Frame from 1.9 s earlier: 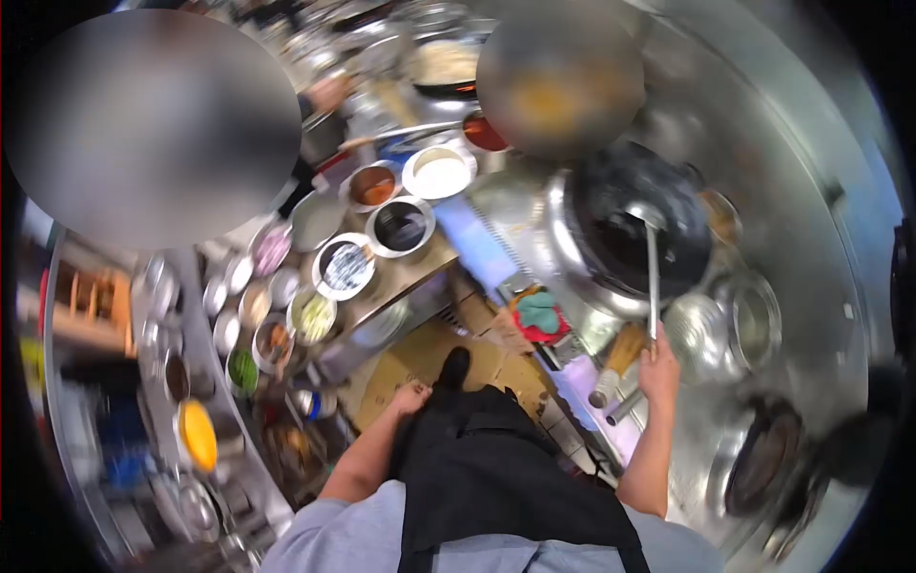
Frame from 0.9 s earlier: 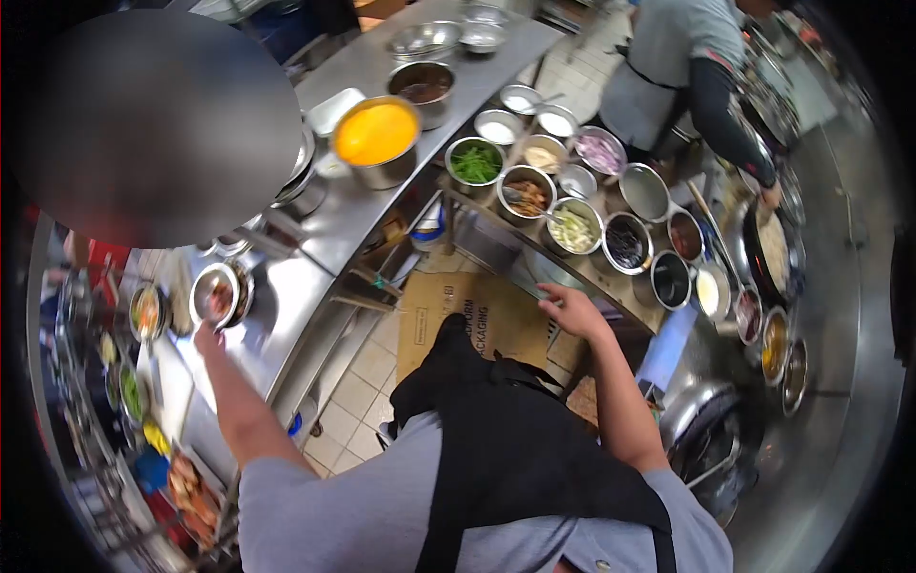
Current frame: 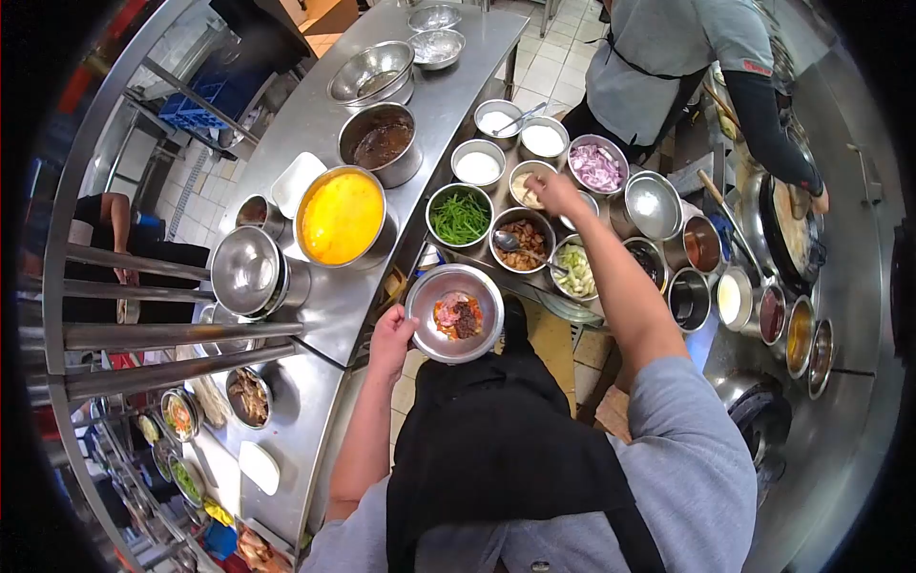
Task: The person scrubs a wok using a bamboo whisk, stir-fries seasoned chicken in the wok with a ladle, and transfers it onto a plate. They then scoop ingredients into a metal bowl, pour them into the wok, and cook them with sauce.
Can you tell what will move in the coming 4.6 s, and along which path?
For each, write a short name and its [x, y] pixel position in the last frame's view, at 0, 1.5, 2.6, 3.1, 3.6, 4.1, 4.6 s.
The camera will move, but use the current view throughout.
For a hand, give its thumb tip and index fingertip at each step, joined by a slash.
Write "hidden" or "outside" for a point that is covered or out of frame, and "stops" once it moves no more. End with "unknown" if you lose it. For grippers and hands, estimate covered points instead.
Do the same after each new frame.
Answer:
small steel mixing bowl: [454, 312] [478, 151] [461, 158] [444, 285] [450, 304] [446, 289] [474, 248]
small steel seasoning spoon: hidden [549, 132] [551, 174] [538, 194] stops
left hand: [416, 321]/[413, 322] [452, 168]/[450, 171] [437, 181]/[434, 184] [414, 293]/[411, 296] [421, 308]/[417, 311] [416, 292]/[413, 297] [447, 253]/[444, 258]
right hand: [536, 181]/[535, 183] [581, 128]/[571, 130] [567, 162]/[567, 166] [536, 247]/[548, 247] [536, 241]/[533, 242] [548, 263]/[536, 262] [580, 266]/[565, 260]

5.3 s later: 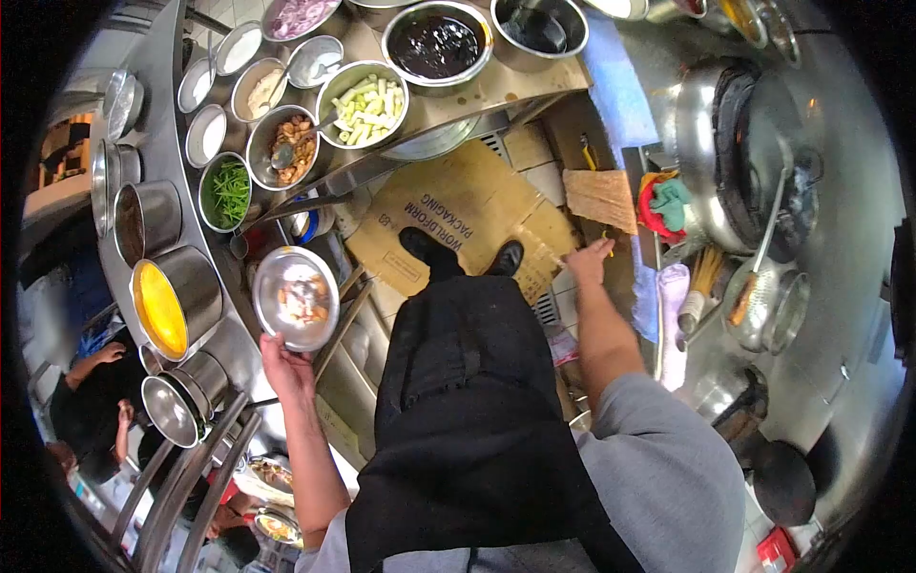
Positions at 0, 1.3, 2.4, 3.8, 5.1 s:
long steel ladle with wooden grip: [770, 226] [810, 317] [694, 83] [823, 380] [824, 227]
small steel mixing bowl: [296, 298] [793, 162] [493, 122] [785, 138] [283, 430]
left hand: [276, 331]/[274, 328] [787, 152]/[787, 149] [457, 141]/[454, 142] [785, 120]/[784, 117] [298, 442]/[299, 431]
right hand: [570, 246]/[589, 238] [732, 363]/[734, 355] [702, 158]/[690, 125] [763, 410]/[774, 398] [807, 294]/[801, 276]

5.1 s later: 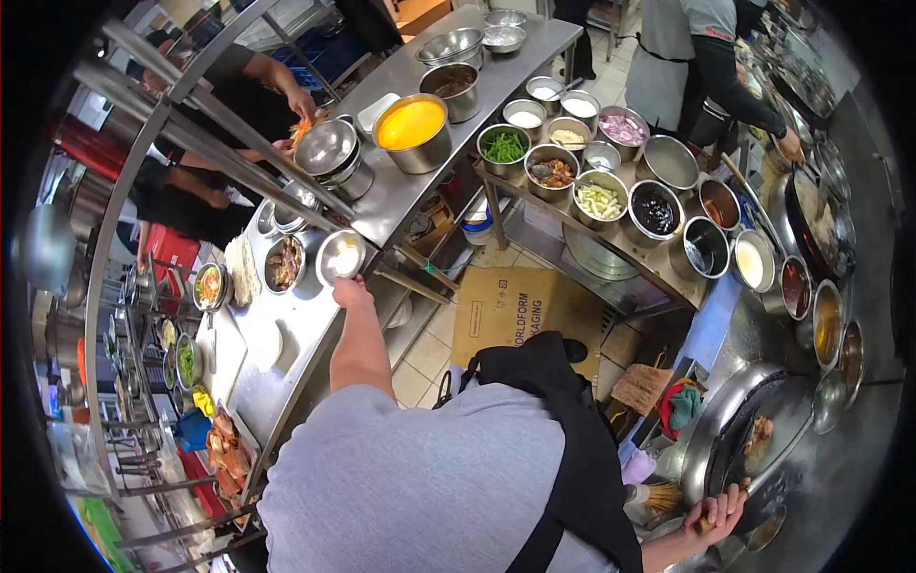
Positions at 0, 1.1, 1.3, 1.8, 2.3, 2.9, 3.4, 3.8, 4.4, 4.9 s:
long steel ladle with wooden grip: [784, 451] [749, 476] [745, 485] [773, 477] [683, 561] [443, 546] [449, 540] [597, 572] [757, 491] [750, 483]
black wok: [766, 447] [766, 447] [772, 451] [751, 438] [770, 458] [770, 458] [770, 458] [773, 457] [794, 440] [783, 444]
left hand: [336, 273]/[346, 271] [739, 445]/[739, 441] [745, 450]/[747, 441] [709, 438]/[711, 427] [729, 434]/[735, 431] [622, 324]/[622, 326] [697, 403]/[700, 408] [740, 445]/[742, 440] [682, 336]/[684, 341] [755, 425]/[755, 426]
right hand: [745, 498]/[748, 477] [670, 504]/[688, 512] [654, 537]/[682, 542] [719, 490]/[734, 497] [618, 529]/[628, 533] [435, 519]/[434, 518] [434, 521]/[434, 518] [516, 556]/[545, 549] [717, 504]/[718, 500] [718, 478]/[718, 483]

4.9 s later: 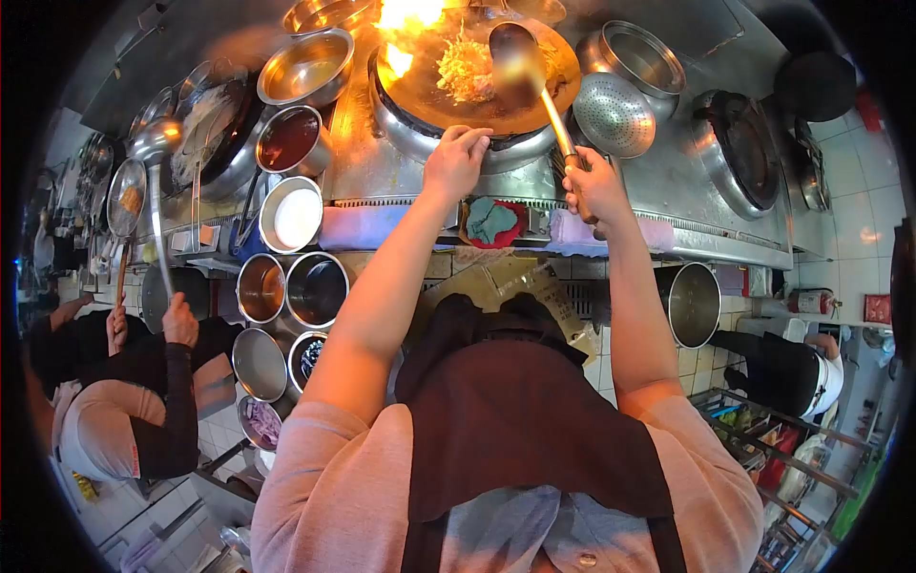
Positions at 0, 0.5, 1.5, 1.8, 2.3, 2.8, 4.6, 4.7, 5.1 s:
long steel ladle with wooden grip: [550, 109] [550, 111] [578, 77] [494, 135] [392, 387] [397, 391] [570, 104] [537, 103] [424, 247]
squeeze bottle with pink cap: hidden hidden hidden hidden hidden hidden [284, 382] outside hidden
left hand: [481, 141]/[480, 137] [494, 144]/[486, 127] [445, 388]/[442, 387] outside unknown
right hand: [564, 165]/[565, 154] [595, 196]/[590, 172] [613, 143]/[601, 124] [589, 206]/[567, 183] [501, 363]/[464, 348] [490, 383]/[467, 372] [609, 156]/[598, 153] [591, 155]/[586, 173] [570, 269]/[535, 251]

